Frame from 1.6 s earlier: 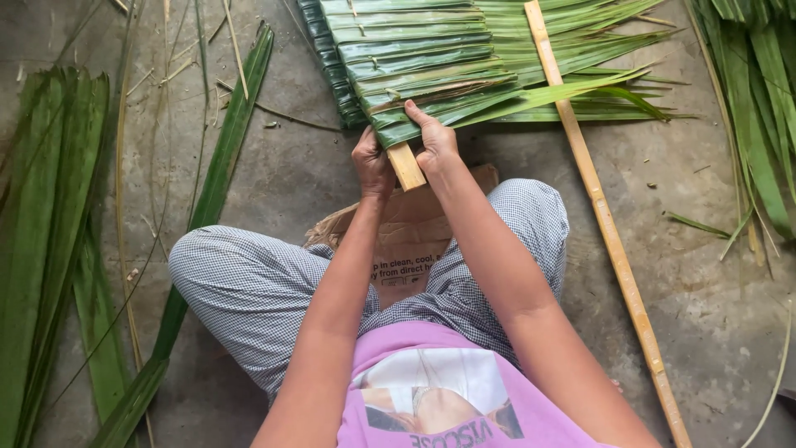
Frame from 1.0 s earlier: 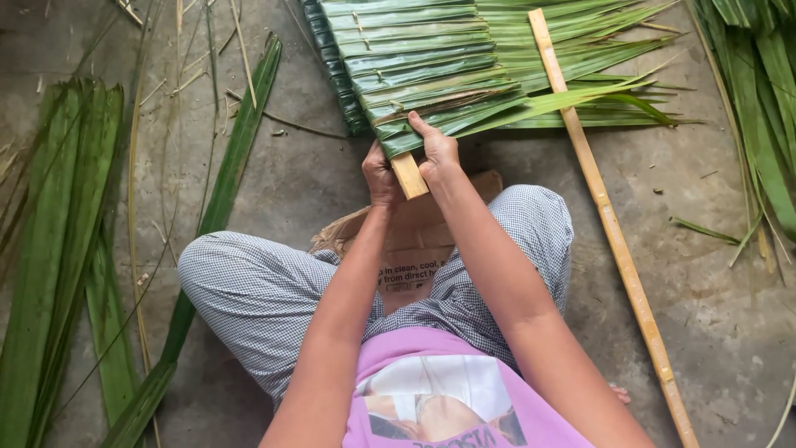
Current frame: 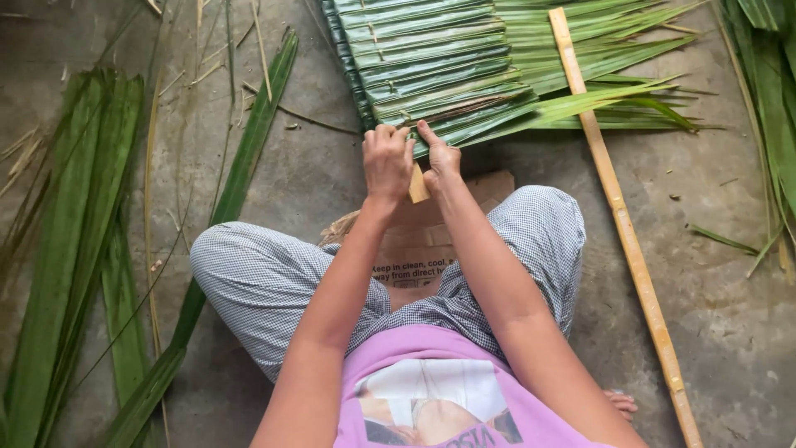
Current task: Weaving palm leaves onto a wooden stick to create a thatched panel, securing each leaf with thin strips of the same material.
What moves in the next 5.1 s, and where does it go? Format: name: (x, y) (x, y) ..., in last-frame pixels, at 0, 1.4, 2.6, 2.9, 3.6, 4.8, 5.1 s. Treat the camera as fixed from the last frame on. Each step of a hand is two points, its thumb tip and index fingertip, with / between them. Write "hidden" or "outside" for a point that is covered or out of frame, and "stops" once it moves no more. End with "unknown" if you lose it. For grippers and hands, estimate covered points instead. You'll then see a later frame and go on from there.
short thin dark green palm strip: (302, 117) (302, 117) (302, 117) (302, 117) (302, 117) (351, 145) (346, 169)
left hand: (413, 140)/(408, 133) (415, 146)/(425, 152) (417, 122)/(416, 112) (366, 97)/(380, 80) (269, 137)/(272, 138) (347, 140)/(344, 141) (333, 160)/(328, 163)
right hand: (419, 122)/(430, 133) (412, 120)/(420, 135) (456, 106)/(454, 114) (459, 112)/(452, 113) (469, 144)/(459, 148) (545, 152)/(527, 142) (544, 152)/(527, 143)

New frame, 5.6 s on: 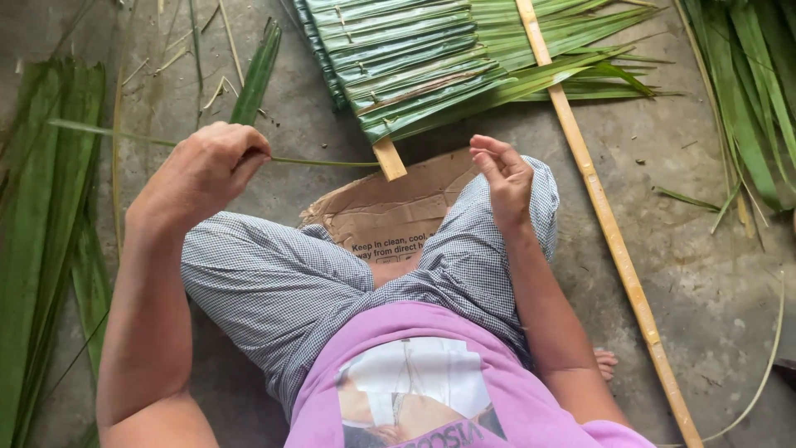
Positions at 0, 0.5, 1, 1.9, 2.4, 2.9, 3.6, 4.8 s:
short thin dark green palm strip: (236, 153) (506, 176) (614, 235) (577, 195) stops
long thin pale green palm strip: (771, 367) (771, 367) (771, 367) (625, 436) hidden hidden (429, 81) hidden
left hand: (261, 161)/(261, 155) (449, 171)/(473, 130) (368, 128)/(378, 120) (230, 109)/(236, 103) (240, 106)/(244, 100) (266, 118)/(271, 110) (306, 138)/(313, 131) (355, 115)/(400, 119)
right hand: (478, 159)/(479, 139) (516, 195)/(519, 184) (662, 287)/(666, 285) (769, 407)/(746, 412) unknown

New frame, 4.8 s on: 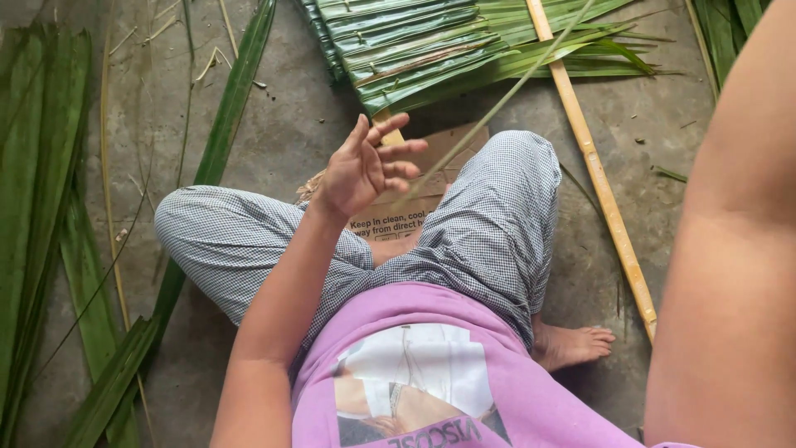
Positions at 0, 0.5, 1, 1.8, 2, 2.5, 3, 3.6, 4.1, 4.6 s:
long thin pale green palm strip: hidden (474, 73) (403, 65) (368, 89) (318, 28) outside outside (348, 58) (319, 41) (289, 18)
left hand: (360, 116)/(406, 119) (412, 228)/(420, 228) (391, 221)/(394, 208) (425, 188)/(427, 182) (432, 170)/(432, 162) (318, 38)/(318, 39) (346, 48)/(344, 46) (353, 45)/(354, 50) (357, 52)/(351, 55) (368, 51)/(361, 56)

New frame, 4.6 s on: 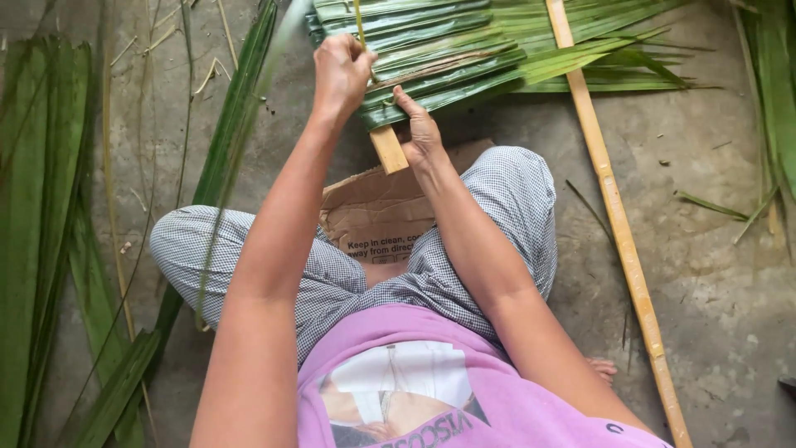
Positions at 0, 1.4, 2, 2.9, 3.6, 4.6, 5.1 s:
palm-leaf thatch panel on a wooden stick: (417, 52) (408, 44) (398, 46) (393, 44) (387, 48) (391, 43) (398, 44)
long thin pale green palm strip: (286, 31) (262, 70) (149, 58) (452, 25) (465, 52) (399, 53) (362, 63)
left hand: (370, 59)/(363, 65) (398, 147)/(389, 135) (329, 117)/(333, 110) (376, 125)/(377, 129) (376, 130)/(375, 126) (359, 86)/(358, 91) (348, 1)/(348, 12)
right hand: (398, 90)/(392, 91) (386, 82)/(389, 92) (381, 85)/(386, 94) (369, 90)/(379, 99) (373, 98)/(381, 106) (380, 97)/(389, 110) (387, 103)/(388, 111)

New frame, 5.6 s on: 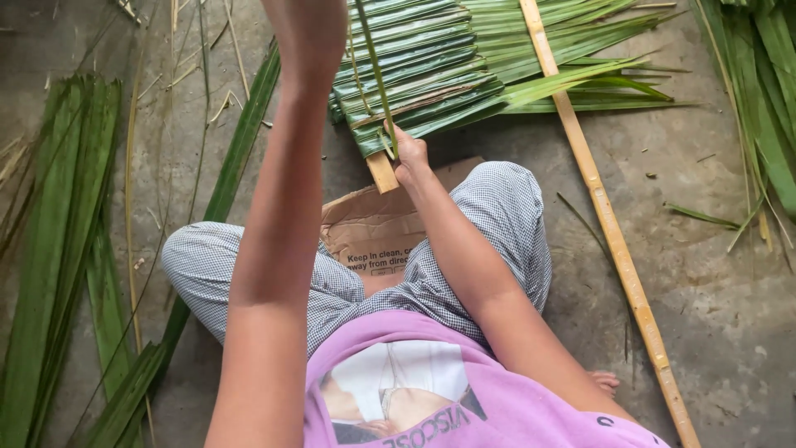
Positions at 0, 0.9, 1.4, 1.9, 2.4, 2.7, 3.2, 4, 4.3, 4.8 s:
palm-leaf thatch panel on a wooden stick: (398, 67) (400, 65) (394, 63) (395, 64) (398, 61) (396, 62) (399, 68) (421, 68) stops
long thin pale green palm strip: (371, 56) (376, 48) (378, 53) (391, 55) (388, 57) (390, 49) (411, 67) (461, 50) stops
left hand: outside/(352, 0) (376, 53)/(378, 50) (373, 58)/(375, 56) (368, 152)/(382, 140) (386, 129)/(390, 126) (390, 138)/(390, 141) (414, 176)/(416, 181) (373, 164)/(379, 165) stops
right hand: (389, 122)/(387, 132) (383, 118)/(379, 119) (380, 116)/(375, 123) (384, 114)/(389, 127) (383, 112)/(390, 128) (385, 117)/(389, 131) (393, 111)/(392, 134) (383, 39)/(355, 2) (395, 55)/(403, 62) (461, 64)/(458, 70)

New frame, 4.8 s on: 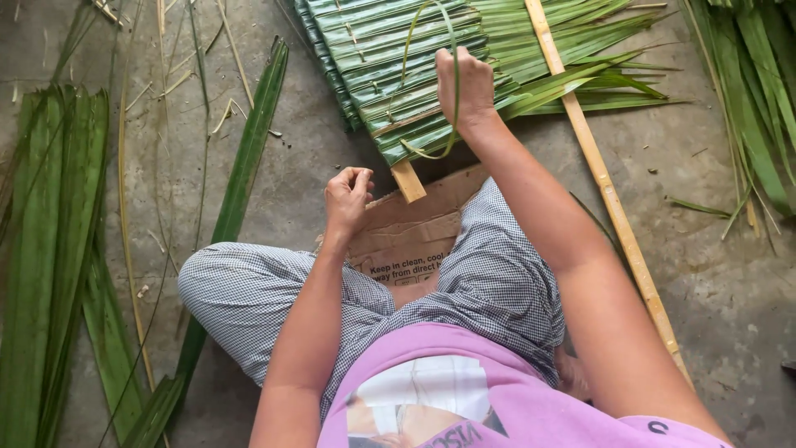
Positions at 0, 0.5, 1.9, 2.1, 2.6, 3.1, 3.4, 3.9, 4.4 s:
left hand: (366, 174)/(371, 175) (360, 173)/(365, 173) (374, 103)/(377, 95) (378, 106)/(377, 90) (370, 103)/(363, 77) (359, 101)/(362, 50) (362, 97)/(355, 104) (370, 117)/(369, 120) (362, 123)/(358, 112)
right hand: (450, 63)/(448, 70) (425, 87)/(428, 89) (396, 103)/(401, 98) (397, 97)/(399, 91) (377, 108)/(377, 95) (385, 106)/(383, 101) (398, 104)/(406, 92) (404, 91)/(411, 93) (427, 100)/(420, 83)

